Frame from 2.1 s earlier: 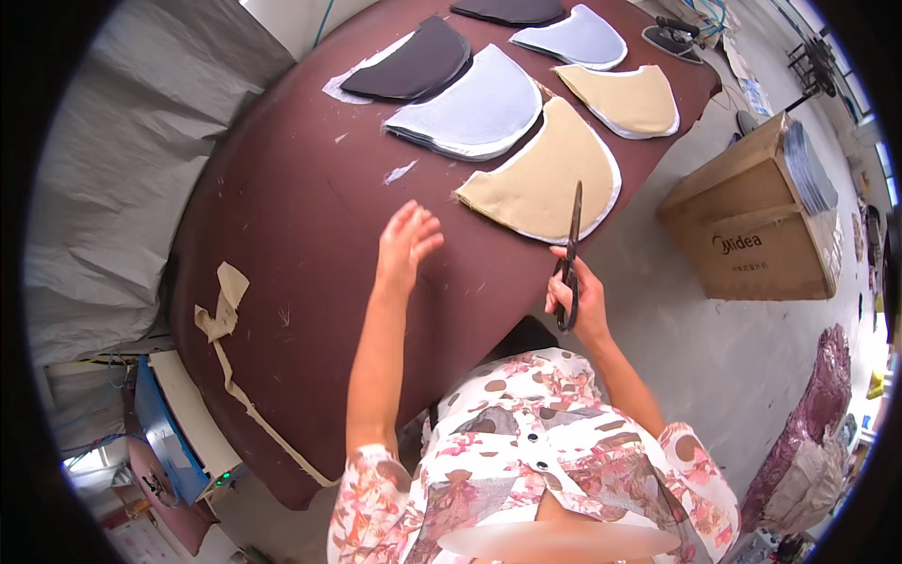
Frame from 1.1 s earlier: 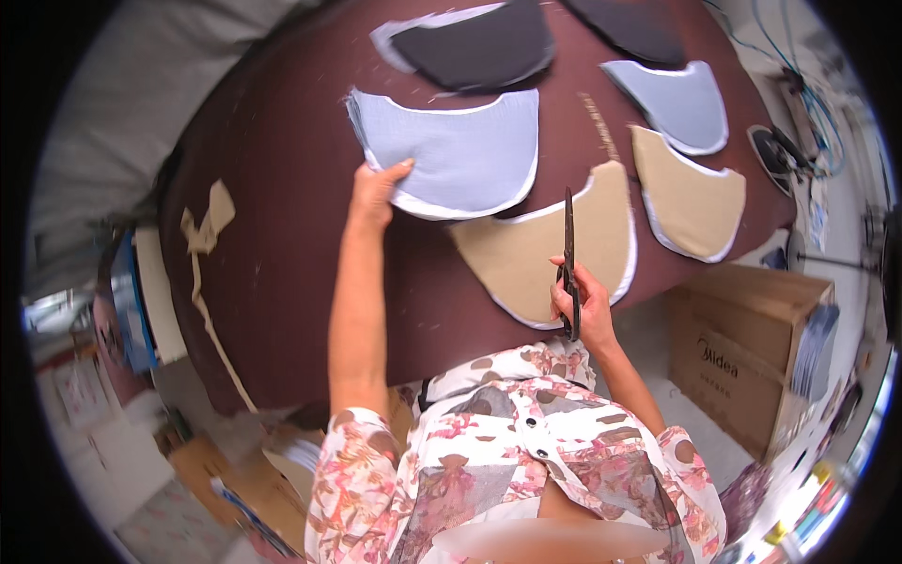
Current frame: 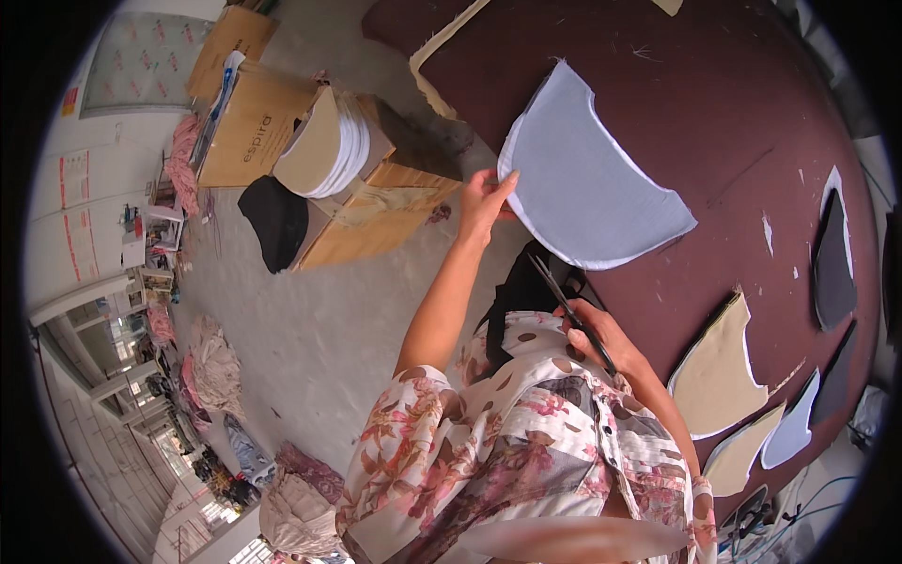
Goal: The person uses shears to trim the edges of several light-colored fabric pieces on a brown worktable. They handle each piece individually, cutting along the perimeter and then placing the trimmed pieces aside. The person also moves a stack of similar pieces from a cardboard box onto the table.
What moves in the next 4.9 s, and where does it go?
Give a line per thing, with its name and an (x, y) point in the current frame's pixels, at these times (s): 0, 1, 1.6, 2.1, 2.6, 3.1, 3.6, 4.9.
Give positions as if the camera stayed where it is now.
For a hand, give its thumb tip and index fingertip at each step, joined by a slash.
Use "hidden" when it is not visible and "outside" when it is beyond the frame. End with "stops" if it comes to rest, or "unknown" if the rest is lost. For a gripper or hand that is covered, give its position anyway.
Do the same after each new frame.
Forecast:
black shears: (572, 314) (600, 280) (607, 277) (607, 280) (613, 280) (618, 274) (622, 274) (609, 250)
large light blue fabric stack: (585, 180) (612, 182) (615, 183) (617, 180) (618, 177) (618, 175) stops
left hand: (516, 172)/(510, 175) (559, 199)/(554, 208) (556, 179)/(555, 199) (566, 200)/(564, 209) (555, 209)/(557, 211) (562, 206)/(570, 210) (584, 194)/(582, 203) (574, 195)/(572, 205)
right hand: (568, 336)/(563, 315) (594, 286)/(590, 289) (616, 280)/(598, 290) (615, 292)/(600, 296) (622, 287)/(607, 294) (633, 279)/(611, 288) (641, 283)/(613, 289) (611, 252)/(603, 264)

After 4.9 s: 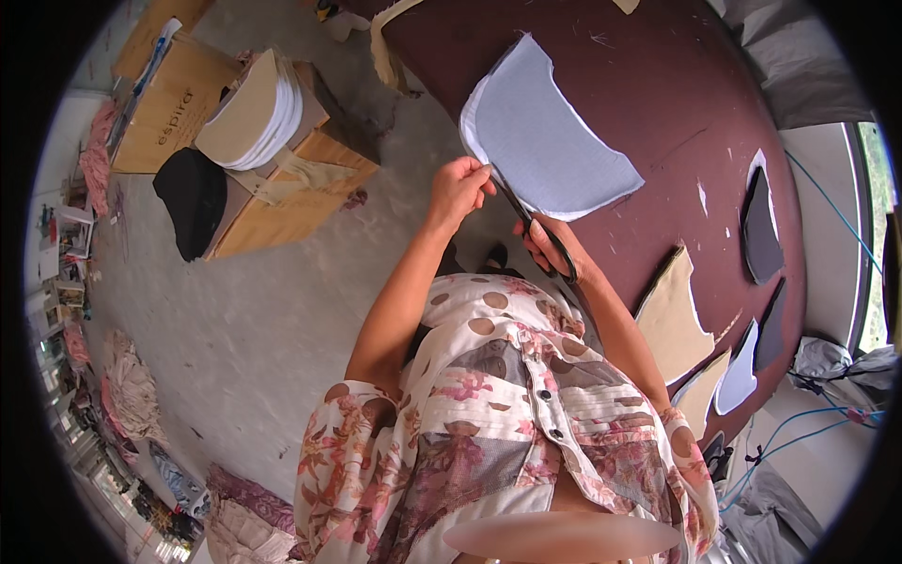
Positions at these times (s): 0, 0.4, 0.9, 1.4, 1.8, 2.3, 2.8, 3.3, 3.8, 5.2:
black shears: (528, 221) (519, 216) (516, 215) (516, 209) (517, 205) (518, 196) (513, 190) (515, 189) (526, 198) (531, 209)
large light blue fabric stack: (541, 140) (540, 139) (543, 139) (549, 139) (554, 141) (555, 140) (554, 141) (560, 144) (579, 155) (597, 180)
left hand: (490, 166)/(488, 177) (488, 166)/(488, 177) (489, 168)/(487, 179) (495, 166)/(493, 178) (491, 146)/(488, 160) (489, 146)/(490, 159) (487, 144)/(487, 158) (498, 145)/(494, 160) (519, 135)/(509, 155) (533, 148)/(521, 165)
right hand: (531, 222)/(522, 239) (519, 218)/(514, 235) (513, 213)/(509, 234) (507, 211)/(515, 227) (515, 211)/(515, 231) (516, 196)/(510, 223) (511, 185)/(501, 215) (511, 185)/(501, 206) (515, 202)/(517, 224) (525, 207)/(513, 229)

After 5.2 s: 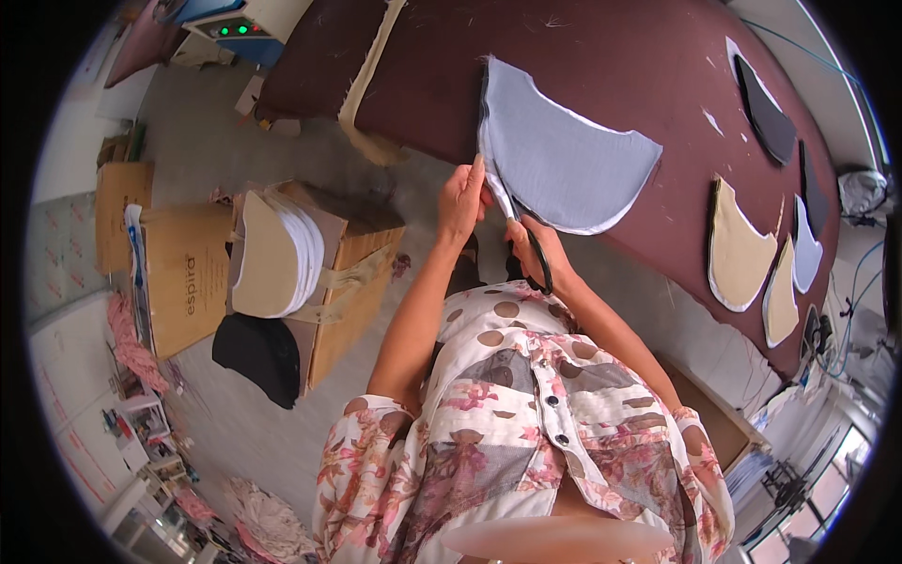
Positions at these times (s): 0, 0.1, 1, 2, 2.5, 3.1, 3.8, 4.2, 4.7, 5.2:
black shears: (519, 219) (518, 219) (524, 238) (544, 250) (525, 234) (524, 224) (518, 221) (519, 221) (516, 218) (513, 215)
large light blue fabric stack: (560, 158) (562, 159) (572, 167) stops
white fabric offcut strip: (499, 193) (502, 199) (502, 193) (486, 209) (500, 217) (506, 202) (501, 201) stops
left hand: (486, 167)/(488, 187) (496, 164)/(491, 183) (494, 169)/(493, 181) (494, 181)/(480, 168) (501, 188)/(483, 180) (499, 171)/(494, 183) (494, 172)/(496, 186) stops
right hand: (509, 224)/(516, 243) (514, 225)/(520, 244) (513, 258)/(543, 252) (543, 264)/(544, 279) (526, 226)/(517, 252) (525, 221)/(514, 250) (517, 213)/(507, 243) (518, 215)/(506, 243) (516, 211)/(505, 242) (512, 208)/(503, 239)

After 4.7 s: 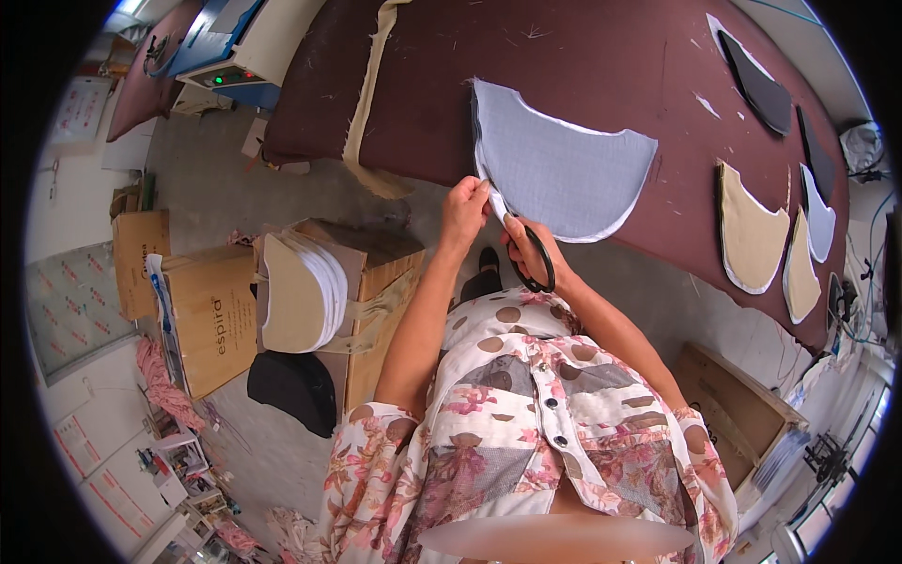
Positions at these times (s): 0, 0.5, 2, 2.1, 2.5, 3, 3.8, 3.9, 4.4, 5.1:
black shears: (513, 221) (510, 220) (500, 214) (501, 214) (505, 214) (499, 184) (560, 249) (556, 256) (551, 252) (534, 237)
large light blue fabric stack: (558, 168) (557, 169) (563, 168) (563, 168) (561, 166) (566, 166) (564, 169) (563, 169) (552, 167) (532, 165)
white fabric offcut strip: (498, 204) (495, 206) (473, 268) (474, 265) hidden hidden hidden hidden hidden hidden
left hand: (485, 179)/(489, 196) (484, 180)/(486, 197) (455, 227)/(446, 234) (456, 218)/(449, 224) (482, 151)/(480, 166) (482, 151)/(480, 162) (490, 192)/(497, 203) (497, 188)/(502, 200) (493, 196)/(498, 206) (483, 203)/(489, 211)
right hand: (510, 215)/(507, 246) (507, 213)/(505, 243) (507, 193)/(497, 229) (509, 199)/(499, 234) (510, 202)/(500, 236) (507, 167)/(496, 208) (562, 249)/(560, 269) (556, 262)/(563, 280) (544, 256)/(563, 273) (529, 241)/(541, 258)

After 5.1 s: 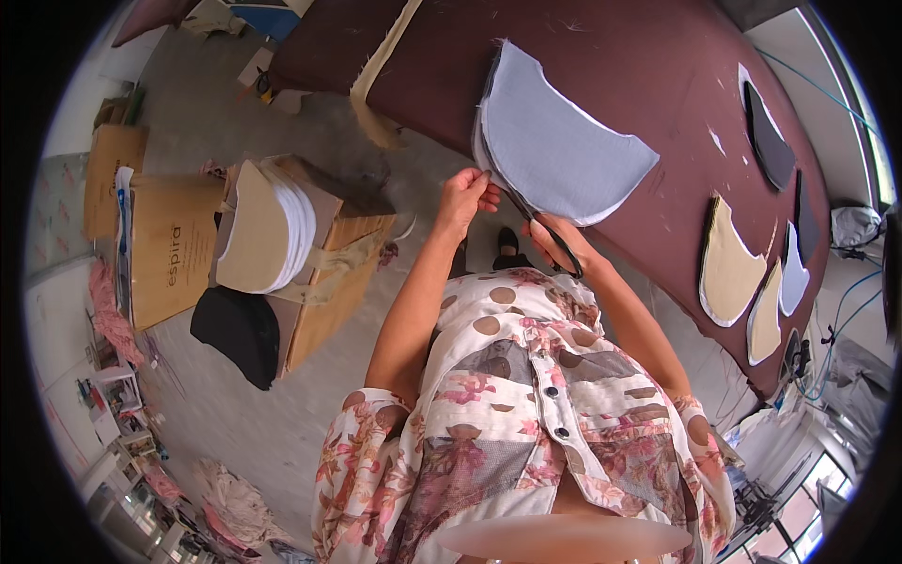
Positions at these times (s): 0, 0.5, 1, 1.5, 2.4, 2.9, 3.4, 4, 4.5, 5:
black shears: (534, 219) (543, 230) (531, 216) (522, 209) (520, 208) (518, 208) (512, 200) (505, 194) stops
left hand: (488, 172)/(493, 181) (492, 182)/(498, 190) (485, 175)/(491, 184) (485, 175)/(492, 184) (482, 181)/(488, 192) (473, 161)/(480, 172) (472, 162)/(476, 174) (472, 159)/(477, 172) (475, 160)/(481, 174) (472, 149)/(477, 167)
right hand: (531, 222)/(534, 242) (541, 237)/(547, 248) (522, 224)/(543, 237) (510, 213)/(529, 231) (507, 214)/(522, 230) (503, 216)/(524, 232) (505, 200)/(512, 226) (497, 190)/(497, 215) stops

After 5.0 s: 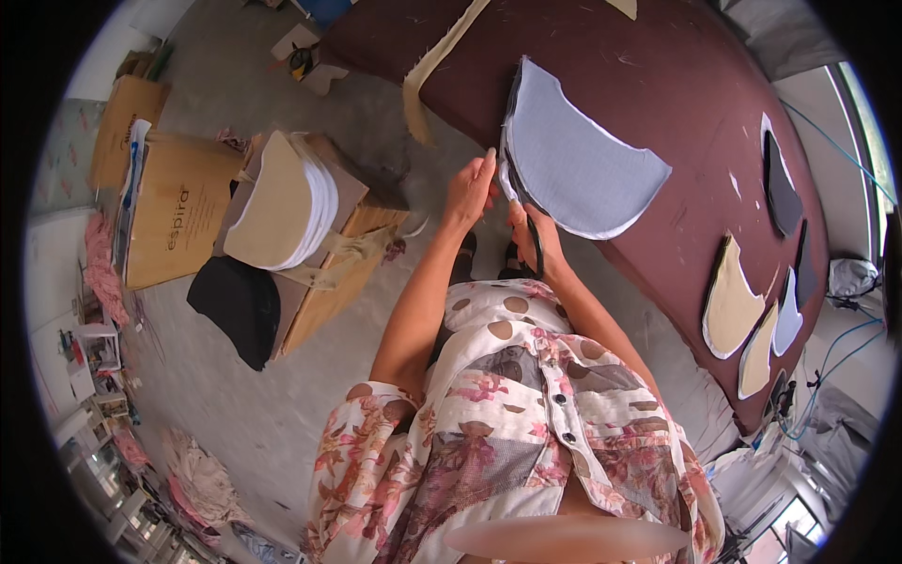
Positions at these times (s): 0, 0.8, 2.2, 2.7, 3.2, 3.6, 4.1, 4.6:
black shears: (523, 206) (528, 197) (535, 206) (533, 194) (534, 184) (536, 190) (533, 196) (538, 180)
large light blue fabric stack: (576, 161) (586, 163) (597, 165) (598, 165) (600, 166) (603, 165) stops
left hand: (497, 160)/(499, 178) (512, 169)/(509, 174) (516, 150)/(509, 158) (522, 143)/(519, 149) (518, 145)/(518, 150) (515, 135)/(515, 142) (526, 124)/(521, 139) (532, 140)/(530, 145)
right hand: (513, 203)/(514, 226) (521, 192)/(518, 224) (536, 202)/(524, 231) (531, 189)/(522, 218) (533, 177)/(523, 206) (540, 180)/(520, 210) (537, 195)/(520, 221) (540, 171)/(523, 204)

